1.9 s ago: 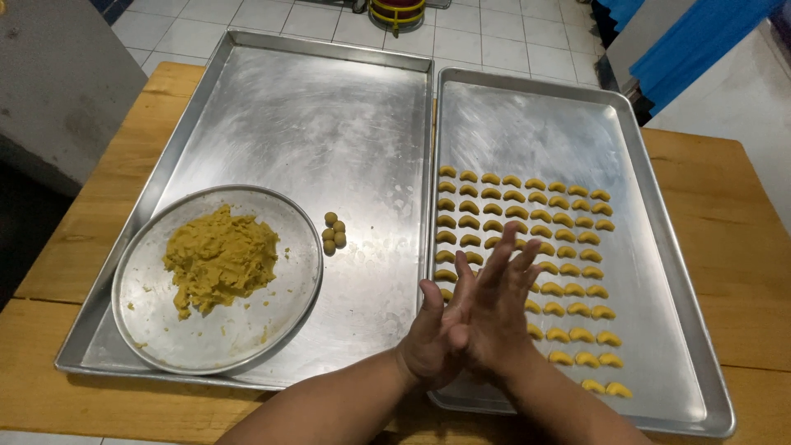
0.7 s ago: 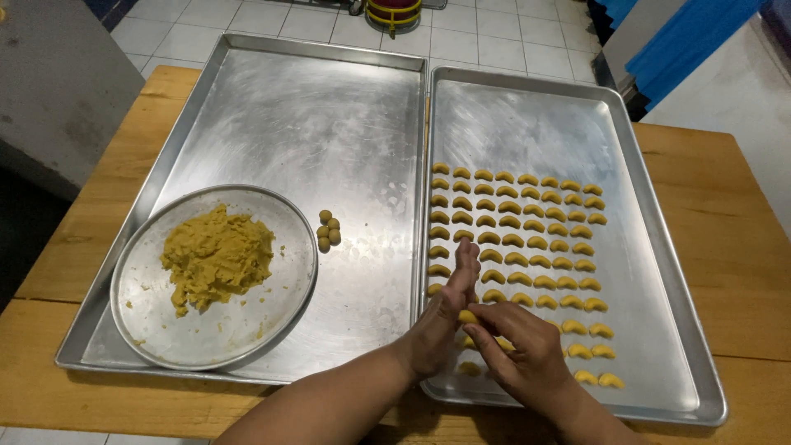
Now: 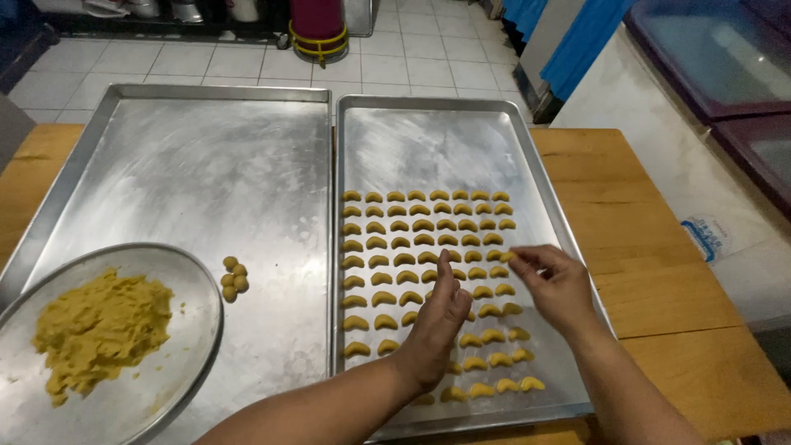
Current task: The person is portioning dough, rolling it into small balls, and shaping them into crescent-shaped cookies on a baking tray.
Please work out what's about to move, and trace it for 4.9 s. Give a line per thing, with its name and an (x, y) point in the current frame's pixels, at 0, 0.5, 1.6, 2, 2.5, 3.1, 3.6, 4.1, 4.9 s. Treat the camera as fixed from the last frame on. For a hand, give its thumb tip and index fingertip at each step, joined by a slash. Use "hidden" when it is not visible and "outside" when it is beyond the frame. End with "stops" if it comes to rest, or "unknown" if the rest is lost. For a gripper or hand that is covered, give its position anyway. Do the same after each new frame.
yellow crescent dough piece: (507, 256) (527, 185) (517, 195) (516, 194) (525, 195) (526, 196) (516, 195) stops
left hand: (464, 292)/(445, 253) (466, 297)/(465, 269) (464, 298)/(464, 276) stops
right hand: (510, 262)/(511, 252) (528, 186)/(530, 181) (540, 190)/(534, 178) (522, 199)/(517, 185) (531, 197)/(527, 192) (533, 199)/(529, 195) (521, 198)/(519, 189) (544, 195)/(538, 191) (529, 196)/(529, 182)

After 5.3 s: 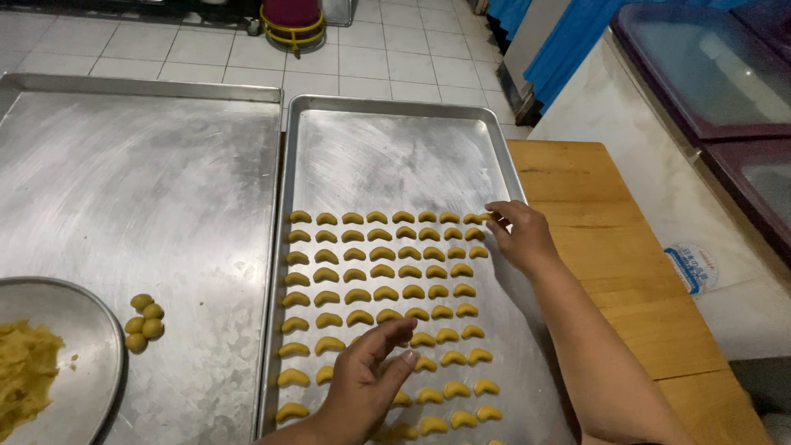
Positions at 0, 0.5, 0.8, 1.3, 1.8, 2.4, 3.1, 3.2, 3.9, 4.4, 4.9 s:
yellow crescent dough piece: (487, 216) (401, 315) (426, 275) (492, 220) stops
left hand: (414, 357)/(410, 321) (413, 354)/(394, 297) (415, 360)/(373, 296) (422, 369)/(423, 331) (422, 368)/(425, 336) (421, 367)/(426, 337) (299, 376)/(303, 330) (213, 358)/(209, 316) outside/(31, 295) (66, 408)/(99, 378) (85, 389)/(122, 376)
right hand: (491, 227)/(484, 212) (401, 321)/(391, 306) (434, 278)/(432, 267) (494, 220)/(497, 211) (498, 223)/(491, 215) (532, 215)/(518, 207) (369, 301)/(355, 289) (316, 323)/(301, 310) (144, 334)/(151, 323) outside/(89, 324) outside/(40, 439)

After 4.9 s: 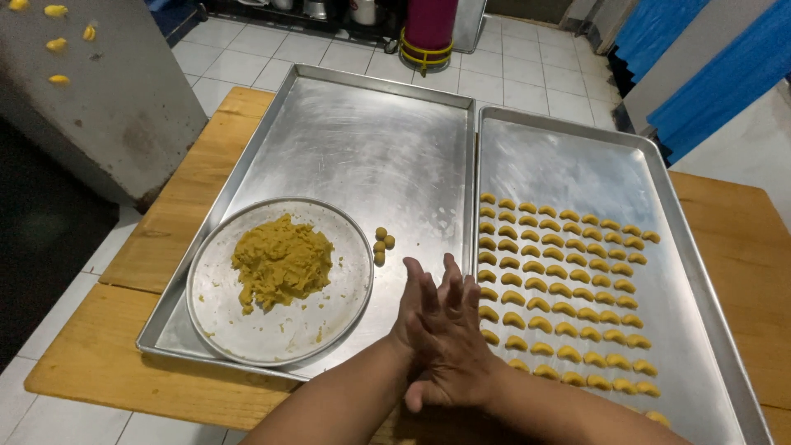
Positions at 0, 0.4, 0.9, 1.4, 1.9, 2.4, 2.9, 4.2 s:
small yellow dough piece: hidden hidden hidden hidden hidden (492, 334) hidden (653, 251)
left hand: (405, 269)/(449, 261) (411, 270)/(465, 259) (422, 283)/(484, 259) (428, 316)/(466, 265) (427, 279)/(484, 270) (445, 275)/(514, 276) (611, 294)/(593, 273) (600, 312)/(572, 282)
right hand: (416, 393)/(420, 281) (421, 391)/(431, 303) (458, 317)/(507, 248) (460, 279)/(522, 236) (439, 380)/(466, 294) (503, 342)/(508, 308) (603, 364)/(606, 352) (655, 250)/(659, 241)

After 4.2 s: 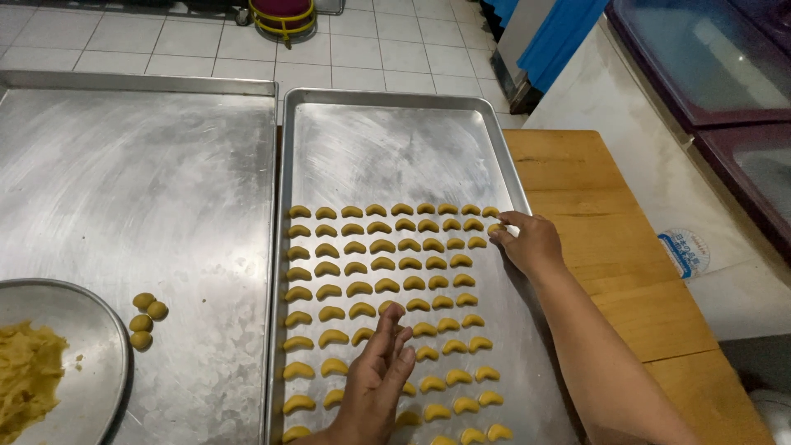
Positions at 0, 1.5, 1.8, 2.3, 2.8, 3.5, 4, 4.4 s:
left hand: (408, 351)/(390, 307) (413, 355)/(408, 317) (413, 354)/(411, 320) (414, 358)/(414, 325) stops
right hand: (496, 230)/(501, 218) (494, 235)/(493, 218) (500, 230)/(499, 217) (476, 225)/(480, 217) (480, 227)/(483, 218) (479, 210)/(465, 202) (490, 213)/(473, 200) (480, 230)/(484, 220)

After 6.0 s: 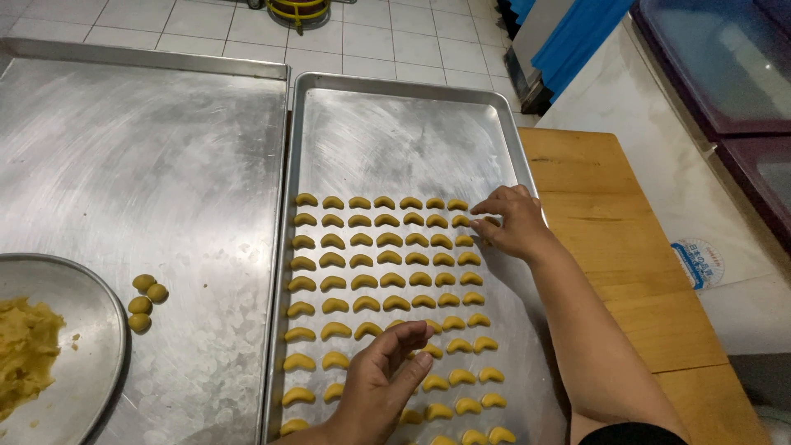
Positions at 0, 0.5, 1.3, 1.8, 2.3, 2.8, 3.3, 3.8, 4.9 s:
right hand: (473, 223)/(472, 213) (463, 225)/(465, 214) (460, 208)/(458, 197) (475, 213)/(473, 200) (470, 246)/(471, 232) (468, 247)/(468, 234) (468, 270)/(472, 254) (473, 267)/(475, 249) (480, 284)/(477, 277)

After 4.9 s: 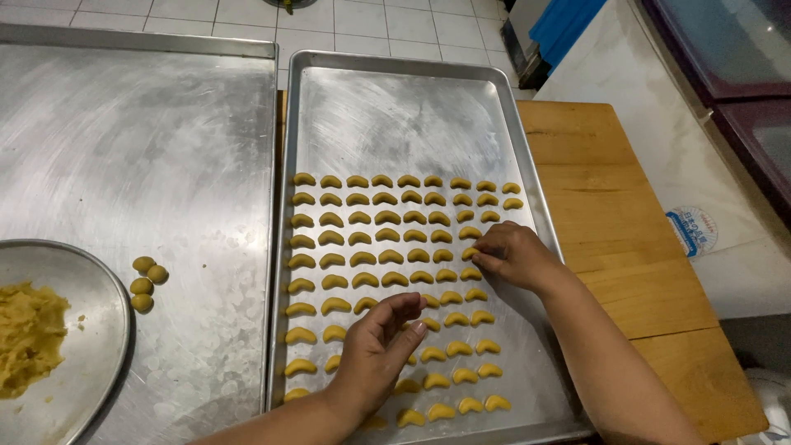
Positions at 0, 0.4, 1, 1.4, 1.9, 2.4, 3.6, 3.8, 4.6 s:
right hand: (474, 258)/(472, 251) (477, 261)/(475, 250) (488, 254)/(483, 242) (475, 283)/(475, 273) (481, 303)/(481, 288) (485, 307)/(488, 295) (495, 339)/(491, 319) (488, 357)/(496, 345) (496, 377)/(508, 374)

